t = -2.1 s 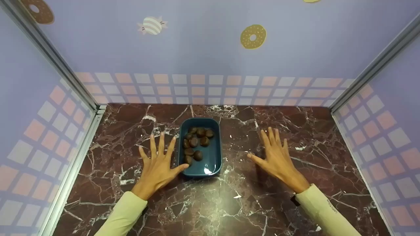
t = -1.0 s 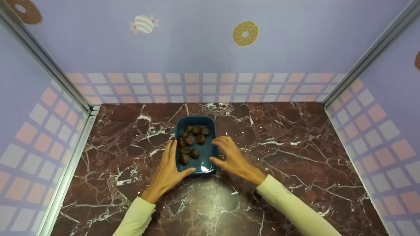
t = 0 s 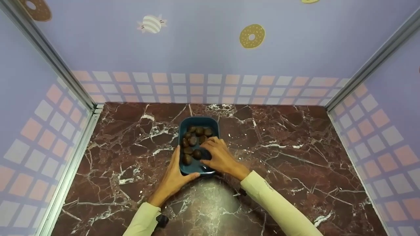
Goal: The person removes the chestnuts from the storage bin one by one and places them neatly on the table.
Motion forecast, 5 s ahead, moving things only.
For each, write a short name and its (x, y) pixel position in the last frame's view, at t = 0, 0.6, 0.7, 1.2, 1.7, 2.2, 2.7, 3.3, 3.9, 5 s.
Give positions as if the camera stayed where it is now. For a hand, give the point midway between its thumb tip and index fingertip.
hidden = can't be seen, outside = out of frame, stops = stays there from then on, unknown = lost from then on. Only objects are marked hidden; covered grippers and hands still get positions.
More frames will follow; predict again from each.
brown chestnut: (198, 155) (197, 154) (197, 154) (197, 154) (199, 151) (213, 148) (230, 147) (241, 147) stops
right hand: (198, 151) (196, 151) (196, 151) (196, 151) (197, 149) (209, 146) (227, 145) (239, 145) (238, 143) (208, 146)

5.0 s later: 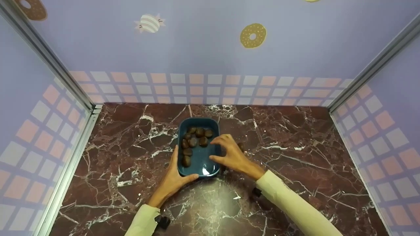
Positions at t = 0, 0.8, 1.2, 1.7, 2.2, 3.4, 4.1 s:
brown chestnut: (187, 160) (187, 160) (186, 161) (187, 161) (189, 159) (225, 145) (247, 147)
right hand: (208, 148) (187, 157) (184, 160) (184, 161) (185, 157) (223, 144) (246, 145)

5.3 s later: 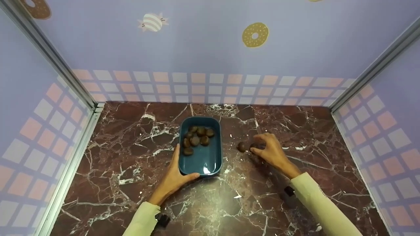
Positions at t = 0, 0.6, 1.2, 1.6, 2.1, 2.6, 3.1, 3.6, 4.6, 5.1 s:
brown chestnut: (195, 140) (195, 140) (195, 140) (195, 140) (195, 140) (195, 140) (195, 140) (194, 140) (210, 135) (233, 140)
right hand: (250, 141) (228, 138) (210, 138) (200, 137) (194, 137) (195, 137) (195, 138) (193, 138) (205, 133) (229, 138)

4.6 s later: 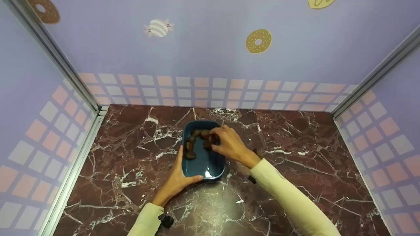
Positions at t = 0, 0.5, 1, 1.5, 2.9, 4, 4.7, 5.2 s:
brown chestnut: (213, 139) (236, 144) (248, 157) (249, 164) hidden hidden (244, 164) (244, 164)
right hand: (208, 137) (232, 142) (244, 155) (247, 161) (227, 152) (198, 149) (187, 155) (188, 154)

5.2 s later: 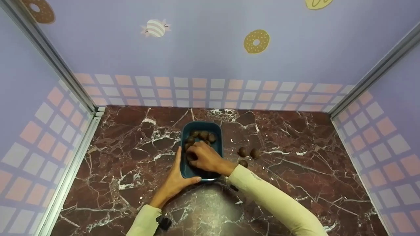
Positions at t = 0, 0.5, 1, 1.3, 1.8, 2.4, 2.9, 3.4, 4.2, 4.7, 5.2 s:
brown chestnut: (191, 157) (206, 153) (221, 154) (233, 154) (250, 161) (257, 167) (253, 164) stops
right hand: (186, 155) (201, 152) (217, 151) (229, 151) (244, 158) (253, 163) (253, 162) (245, 151) (216, 144) (205, 143) (201, 143)

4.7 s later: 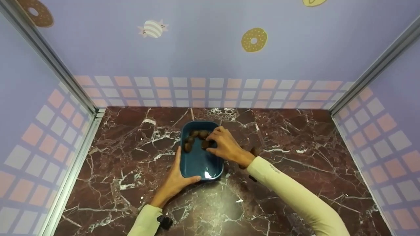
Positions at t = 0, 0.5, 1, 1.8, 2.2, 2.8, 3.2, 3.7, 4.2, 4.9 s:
brown chestnut: (205, 144) (205, 145) (207, 148) (217, 146) (235, 147) (260, 149) (266, 151) (266, 152) hidden hidden
right hand: (205, 142) (201, 143) (205, 144) (214, 144) (232, 145) (257, 146) (262, 148) (263, 149) (255, 140) (226, 135)

